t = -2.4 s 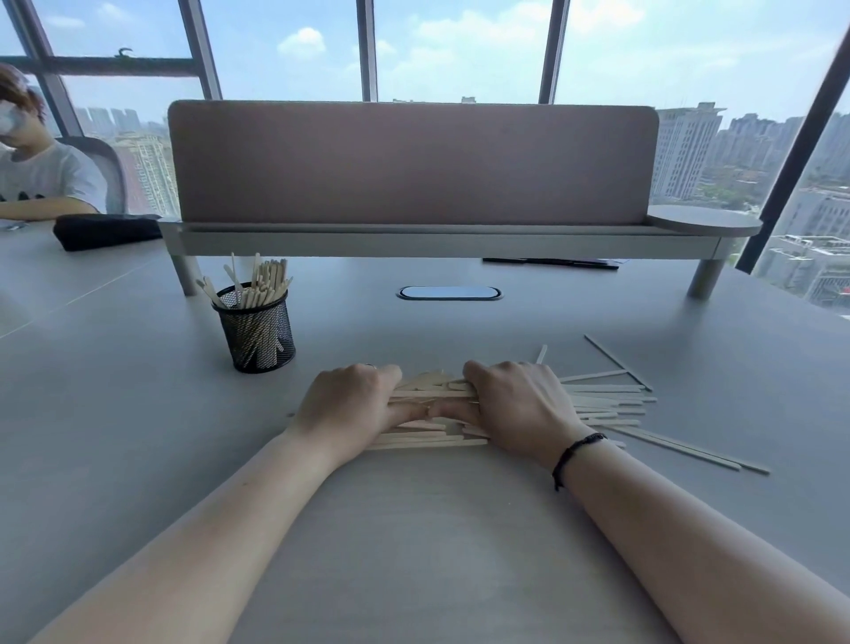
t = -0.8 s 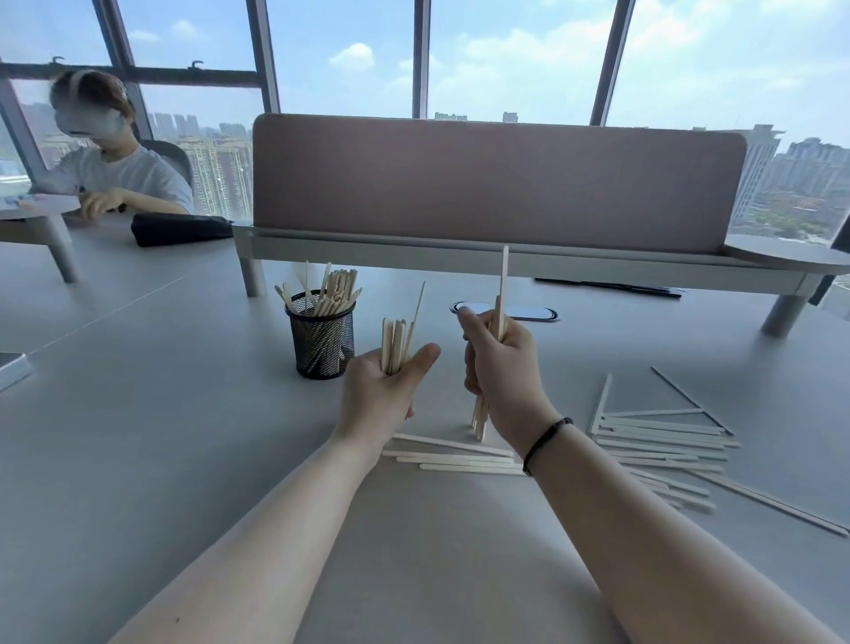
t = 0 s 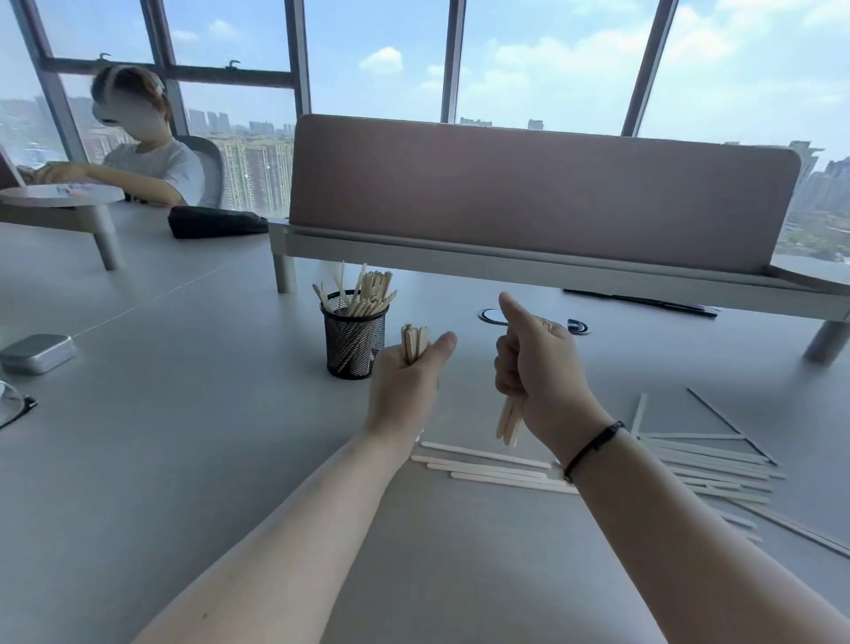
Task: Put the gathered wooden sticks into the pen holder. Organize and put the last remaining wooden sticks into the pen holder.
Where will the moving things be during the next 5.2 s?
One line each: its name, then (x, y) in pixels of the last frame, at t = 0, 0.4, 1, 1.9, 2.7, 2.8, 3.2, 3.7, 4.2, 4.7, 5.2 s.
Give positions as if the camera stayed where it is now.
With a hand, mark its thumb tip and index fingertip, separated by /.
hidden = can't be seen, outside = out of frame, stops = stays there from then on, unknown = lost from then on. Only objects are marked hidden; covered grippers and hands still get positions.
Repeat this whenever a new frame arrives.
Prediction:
small bundle of wooden sticks: (414, 365) (359, 352) (365, 347) (355, 329) (354, 280) (355, 294) (359, 304) hidden hidden hidden hidden
small bundle of wooden sticks: (522, 388) (402, 292) (357, 300) hidden hidden hidden hidden hidden hidden hidden hidden
bundle of wooden sticks: (489, 469) (489, 469) (489, 469) (489, 469) (489, 469) (489, 469) (489, 469) (489, 469) (506, 454) (468, 409) (528, 450)
thick bundle of wooden sticks: (707, 469) (707, 469) (707, 469) (707, 469) (707, 469) (707, 469) (707, 469) (707, 469) (665, 470) (657, 465) (656, 472)
left hand: (453, 336)/(427, 384) (377, 313)/(375, 363) (377, 316)/(364, 362) (371, 341)/(375, 342) (376, 345)/(381, 342) (380, 346)/(382, 342) (403, 348)/(403, 348) (506, 417)/(476, 398) (529, 482)/(522, 445) (488, 414)/(488, 420) (584, 447)/(559, 411)
right hand: (499, 303)/(535, 352) (412, 195)/(422, 254) (333, 243)/(334, 262) (331, 318)/(363, 319) (345, 244)/(368, 257) (342, 257)/(370, 271) (362, 270)/(356, 284) (473, 317)/(473, 330) (636, 494)/(629, 431) (597, 474)/(604, 431) (545, 447)/(550, 429)

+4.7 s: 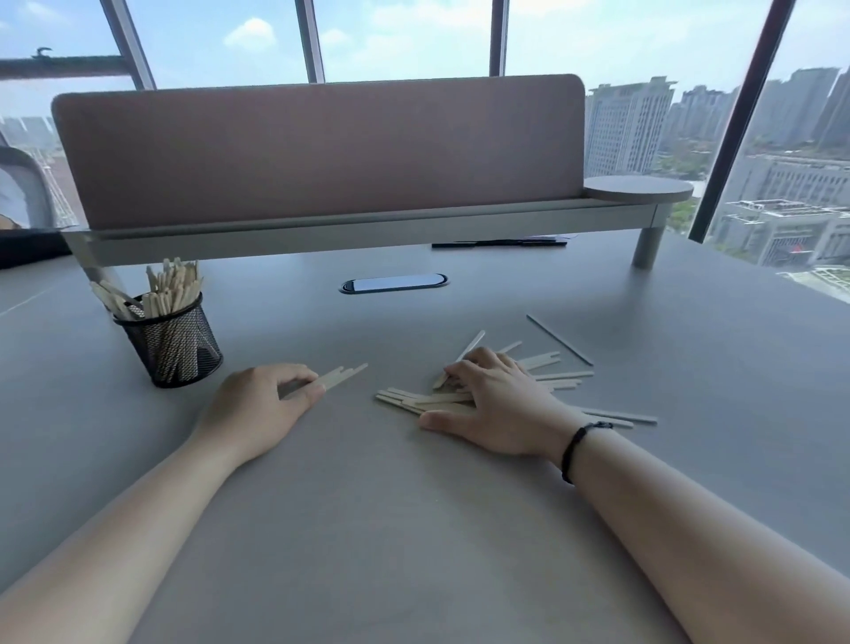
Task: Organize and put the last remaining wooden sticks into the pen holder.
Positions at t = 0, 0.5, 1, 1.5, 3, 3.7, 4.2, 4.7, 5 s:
bundle of wooden sticks: (312, 386) (363, 412) (382, 404) (374, 418) (359, 403) (358, 398) (367, 395) stops
thick bundle of wooden sticks: (491, 392) (469, 397) (479, 389) (446, 399) (402, 396) (410, 397) (380, 413) stops
left hand: (323, 386)/(321, 392) (379, 395)/(388, 366) (385, 424)/(384, 367) (378, 442)/(385, 381) (391, 439)/(381, 356) (366, 434)/(356, 359) (394, 430)/(381, 370) (402, 437)/(381, 363) (404, 427)/(385, 376)
right hand: (420, 417)/(441, 373) (357, 405)/(375, 385) (466, 355)/(488, 356) (427, 380)/(441, 360) (379, 420)/(377, 385) (459, 303)/(466, 341) (382, 311)/(391, 346) (383, 307)/(390, 348) (369, 324)/(379, 361)

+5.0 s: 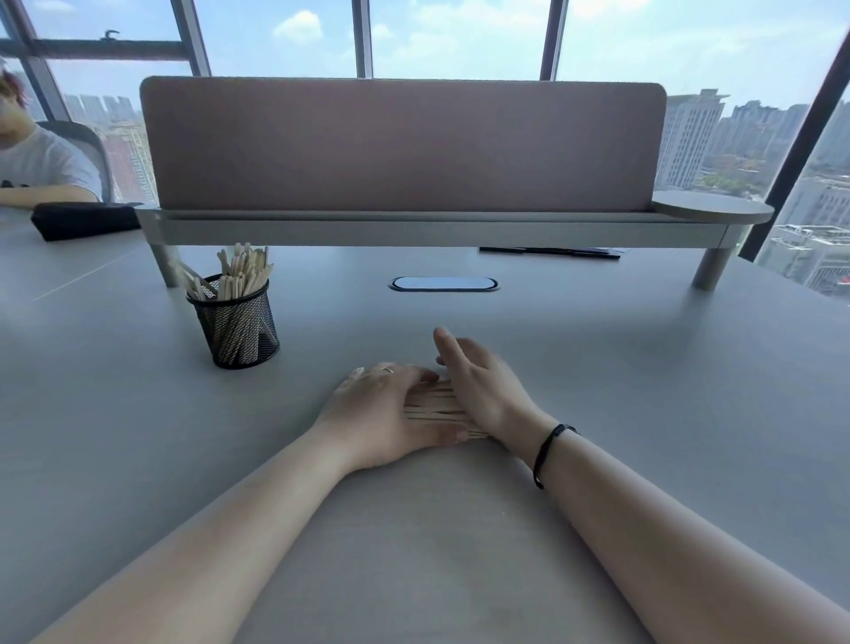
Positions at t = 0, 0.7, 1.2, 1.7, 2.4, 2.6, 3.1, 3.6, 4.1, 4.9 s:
bundle of wooden sticks: (422, 397) (413, 396) (416, 396) (418, 395) (417, 400) (419, 399) (407, 390) (321, 324) (326, 336) (329, 344)
thick bundle of wooden sticks: (445, 418) (428, 405) hidden hidden hidden hidden (425, 427) (394, 423) (416, 434) (424, 439)
left hand: (468, 434)/(442, 378) (427, 420)/(421, 395) (437, 431)/(417, 402) (432, 430)/(421, 397) (430, 412)/(415, 393) (432, 414)/(407, 399) (426, 384)/(387, 395) (330, 306)/(309, 367) (351, 320)/(316, 371) (367, 333)/(317, 372)
right hand: (439, 326)/(439, 363) (395, 403)/(410, 392) (393, 405)/(421, 399) (393, 406)/(436, 398) (396, 410)/(448, 405) (396, 406)/(450, 405) (404, 421)/(424, 358) (381, 427)/(387, 409) (378, 444)/(396, 423) (384, 444)/(401, 415)

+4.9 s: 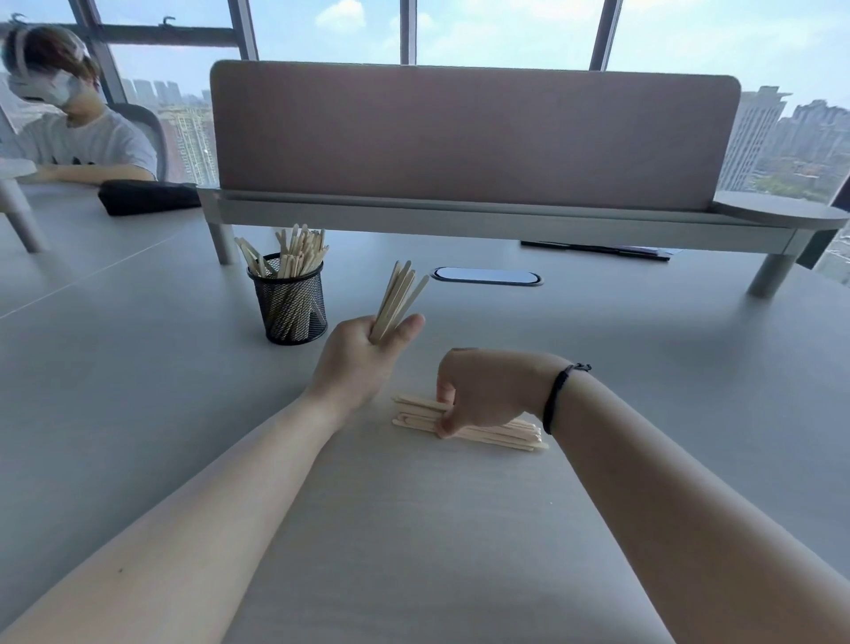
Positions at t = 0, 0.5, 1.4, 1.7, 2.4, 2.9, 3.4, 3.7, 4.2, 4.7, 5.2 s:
bundle of wooden sticks: (384, 325) (382, 325) (377, 322) (375, 321) (386, 329) (374, 338) (296, 300) (281, 305) (297, 301) (285, 294) (277, 262)
thick bundle of wooden sticks: (470, 425) (468, 424) (452, 397) (460, 372) (518, 338) (501, 364) (426, 333) (308, 191) (275, 253) hidden hidden
left hand: (420, 317)/(370, 351) (417, 317)/(369, 351) (412, 310)/(370, 353) (409, 307)/(369, 350) (422, 313)/(393, 358) (411, 309)/(378, 344) (327, 274)/(315, 334) (304, 285)/(294, 315) (312, 284)/(301, 319) (312, 287)/(287, 316) (302, 278)/(286, 297)
right hand: (432, 427)/(446, 400) (431, 420)/(429, 390) (444, 397)/(440, 395) (452, 371)/(456, 376) (485, 274)/(511, 325) (459, 318)/(503, 346) (394, 275)/(436, 303) (314, 112)/(325, 160) (243, 178)/(248, 176) (201, 210)/(244, 237) (244, 221)/(281, 232)

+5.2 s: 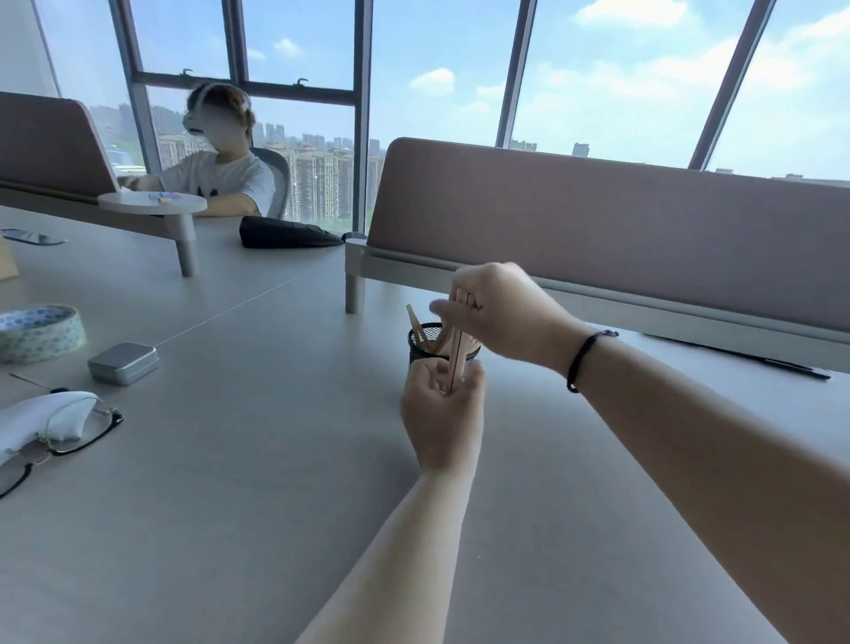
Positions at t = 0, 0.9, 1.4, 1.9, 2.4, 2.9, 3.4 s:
black mesh pen holder: (433, 359) (439, 372) (446, 369) (523, 420) (558, 452) (528, 388) (510, 337)
left hand: (475, 363)/(456, 380) (481, 376)/(406, 348) (488, 386)/(420, 346) (488, 425)/(500, 393) (596, 497)/(542, 414) (572, 421)/(509, 371) (541, 358)/(495, 342)
right hand: (438, 303)/(475, 320) (421, 296)/(439, 333) (453, 275)/(471, 259) (531, 422)/(535, 398) (581, 477)/(593, 419) (570, 460)/(594, 413) (560, 458)/(579, 419)

